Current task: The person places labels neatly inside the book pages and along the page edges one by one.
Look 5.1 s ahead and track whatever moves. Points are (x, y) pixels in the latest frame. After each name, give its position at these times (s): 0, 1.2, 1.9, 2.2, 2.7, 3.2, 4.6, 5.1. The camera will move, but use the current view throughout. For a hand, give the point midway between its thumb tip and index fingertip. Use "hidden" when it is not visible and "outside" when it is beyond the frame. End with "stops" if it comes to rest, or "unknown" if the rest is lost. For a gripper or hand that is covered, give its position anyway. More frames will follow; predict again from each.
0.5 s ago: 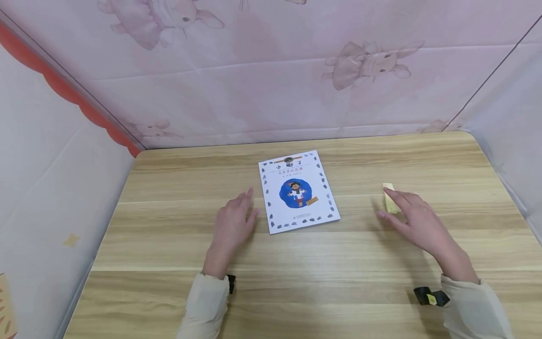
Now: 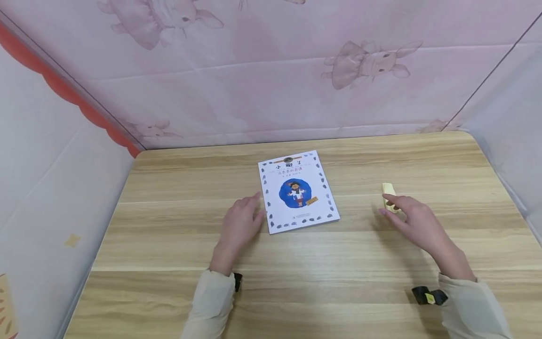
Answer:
left hand: (259, 201) (308, 205) (320, 214) stops
right hand: (379, 204) (383, 201) (393, 200) stops

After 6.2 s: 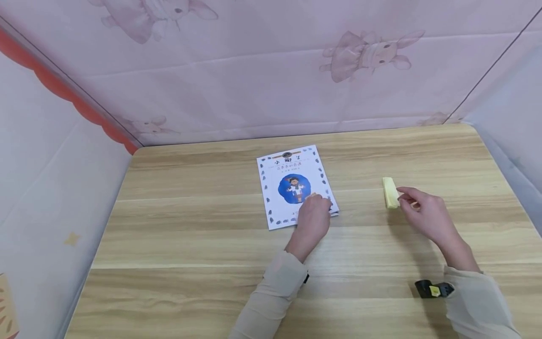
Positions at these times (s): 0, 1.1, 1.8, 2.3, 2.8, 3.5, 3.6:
white children's picture book: (297, 186) (296, 184) (295, 184) (293, 185) (288, 186) stops
left hand: (324, 211) (294, 194) (272, 201) (261, 205) (249, 209) (241, 210) (241, 210)
right hand: (395, 195) (394, 196) (383, 198) (379, 196) (360, 197) (316, 201) (310, 202)

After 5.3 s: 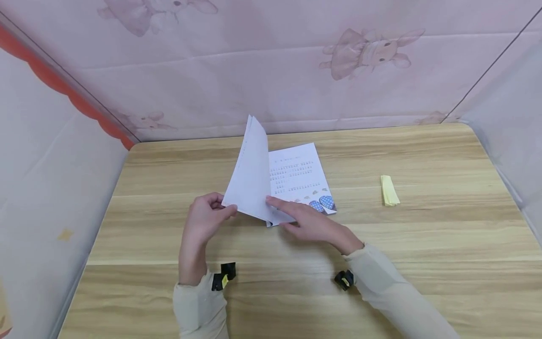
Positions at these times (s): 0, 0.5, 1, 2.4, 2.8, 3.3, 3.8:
left hand: (231, 207) (216, 206) (193, 205) (228, 191) (235, 193) (234, 196) unknown
right hand: (270, 213) (269, 213) (261, 216) (254, 220) (254, 221) (258, 223) (271, 219)

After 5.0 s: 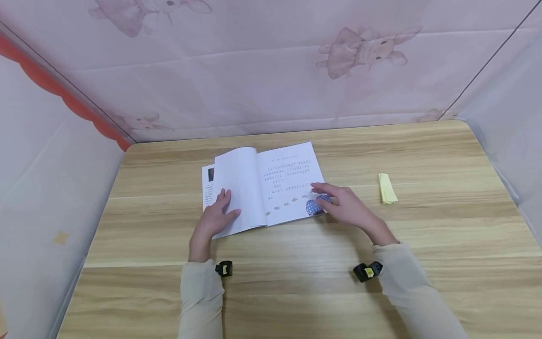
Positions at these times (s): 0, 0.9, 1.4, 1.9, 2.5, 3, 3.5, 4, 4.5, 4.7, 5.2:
right hand: (310, 193) (321, 189) (330, 186) (341, 182) (363, 176) (382, 176) (383, 182) (383, 186) stops

